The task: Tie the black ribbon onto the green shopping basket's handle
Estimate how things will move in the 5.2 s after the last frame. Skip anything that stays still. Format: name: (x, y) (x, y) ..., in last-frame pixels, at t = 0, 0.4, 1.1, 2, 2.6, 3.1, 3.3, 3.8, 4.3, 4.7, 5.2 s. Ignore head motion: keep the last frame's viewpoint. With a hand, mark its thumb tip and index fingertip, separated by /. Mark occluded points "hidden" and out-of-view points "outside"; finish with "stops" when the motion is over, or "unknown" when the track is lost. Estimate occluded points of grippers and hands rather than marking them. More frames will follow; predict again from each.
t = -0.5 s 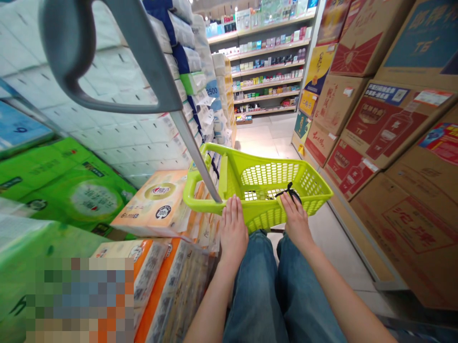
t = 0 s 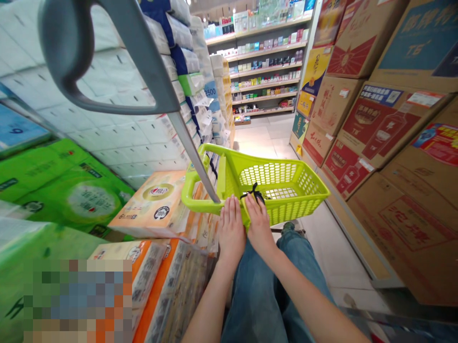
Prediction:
black ribbon: (255, 192) (254, 192) (291, 191) (275, 192) (261, 192) (264, 193) (277, 192) (282, 193) (258, 192) (294, 192) (253, 193)
right hand: (257, 222)/(248, 196) (258, 222)/(245, 199) (289, 218)/(280, 195) (278, 221)/(266, 197) (262, 220)/(253, 196) (267, 221)/(255, 198) (279, 221)/(268, 197) (275, 219)/(269, 195) (261, 223)/(248, 199) (293, 220)/(283, 196) (255, 221)/(245, 198)

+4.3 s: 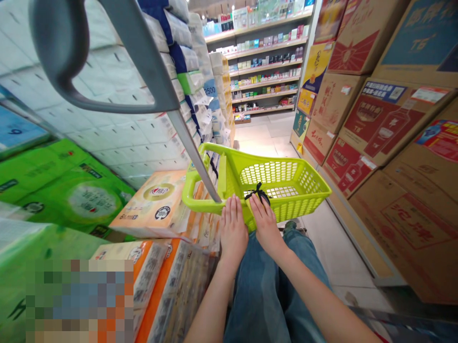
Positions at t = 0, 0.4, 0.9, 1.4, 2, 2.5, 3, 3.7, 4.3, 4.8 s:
black ribbon: (259, 191) (296, 191) (254, 192) (259, 192) (294, 190) (253, 192) (284, 191) (252, 192) (283, 191) (262, 192)
right hand: (262, 222)/(249, 198) (295, 219)/(285, 195) (256, 220)/(246, 197) (260, 221)/(248, 198) (292, 218)/(283, 193) (255, 222)/(242, 198) (287, 220)/(276, 194) (250, 223)/(240, 198) (286, 221)/(273, 196) (263, 221)/(253, 197)

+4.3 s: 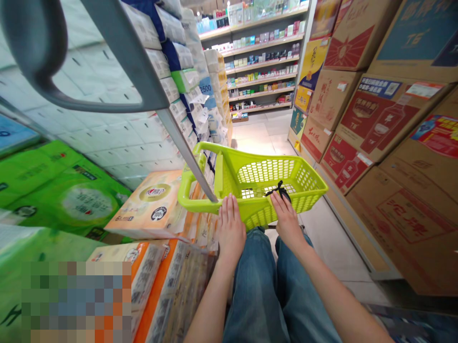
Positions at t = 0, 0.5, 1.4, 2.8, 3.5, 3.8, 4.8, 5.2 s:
black ribbon: (280, 190) (259, 190) (292, 188) (248, 190) (291, 188) (292, 191) (280, 221) (284, 228)
green shopping basket: (253, 187) (253, 187) (253, 187) (253, 187) (254, 187) (255, 189) (252, 211) (251, 216)
left hand: (237, 220)/(235, 196) (237, 219)/(235, 196) (237, 220)/(234, 196) (237, 218)/(235, 196) (236, 221)/(246, 198) (232, 221)/(244, 198) (222, 235)/(220, 215) (266, 247)/(270, 224)
right hand: (283, 219)/(270, 195) (260, 219)/(250, 196) (290, 216)/(281, 191) (249, 219)/(237, 197) (293, 206)/(281, 193) (293, 209)/(281, 195) (274, 242)/(265, 222) (284, 256)/(270, 233)

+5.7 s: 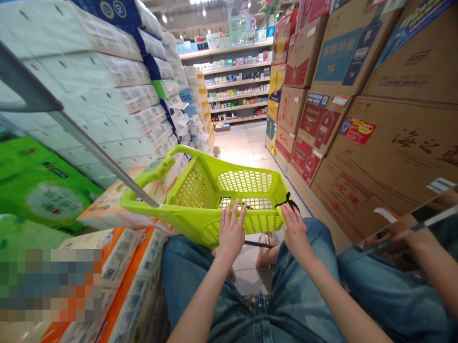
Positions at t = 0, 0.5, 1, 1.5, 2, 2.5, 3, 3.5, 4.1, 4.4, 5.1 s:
black ribbon: (288, 202) (259, 204) (283, 204) (275, 205) (266, 203) (287, 204) (254, 203) (295, 202) (266, 203) (295, 202) (269, 203)
right hand: (289, 230)/(282, 204) (264, 232)/(251, 209) (278, 234)/(272, 206) (278, 234)/(266, 211) (266, 233)/(256, 208) (285, 232)/(275, 207) (255, 231)/(243, 208) (289, 230)/(283, 204) (269, 233)/(257, 209) (288, 231)/(283, 204) (270, 232)/(259, 208)

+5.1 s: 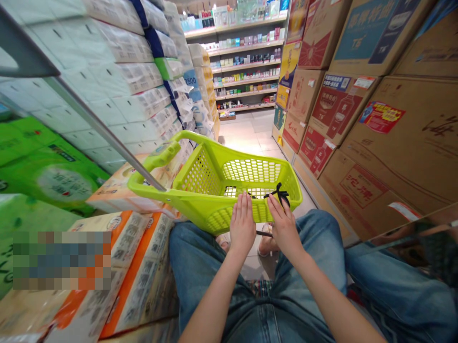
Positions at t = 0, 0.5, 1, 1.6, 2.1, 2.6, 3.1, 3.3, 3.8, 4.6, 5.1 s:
black ribbon: (278, 192) (287, 192) (291, 194) (260, 192) (303, 193) (262, 194) (310, 195) (299, 195) (280, 194) (262, 192) (302, 192)
right hand: (278, 222)/(267, 197) (277, 221)/(274, 194) (287, 224)/(278, 198) (261, 221)/(251, 197) (298, 222)/(290, 197) (260, 221)/(252, 197) (301, 224)/(296, 197) (286, 222)/(285, 195) (279, 223)/(270, 199) (259, 220)/(249, 196) (298, 222)/(289, 196)

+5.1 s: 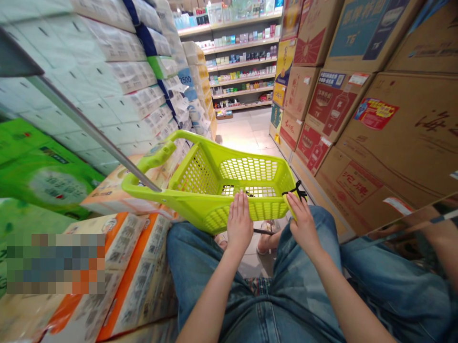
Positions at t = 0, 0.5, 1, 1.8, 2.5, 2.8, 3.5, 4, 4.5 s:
black ribbon: (298, 190) (258, 189) (301, 188) (271, 189) (260, 188) (267, 190) (294, 187) (292, 184) (280, 190)
right hand: (294, 219)/(285, 194) (258, 217)/(246, 196) (298, 216)/(288, 194) (275, 218)/(262, 194) (262, 218)/(251, 194) (267, 218)/(256, 194) (293, 217)/(283, 192) (294, 213)/(283, 190) (268, 213)/(263, 187)

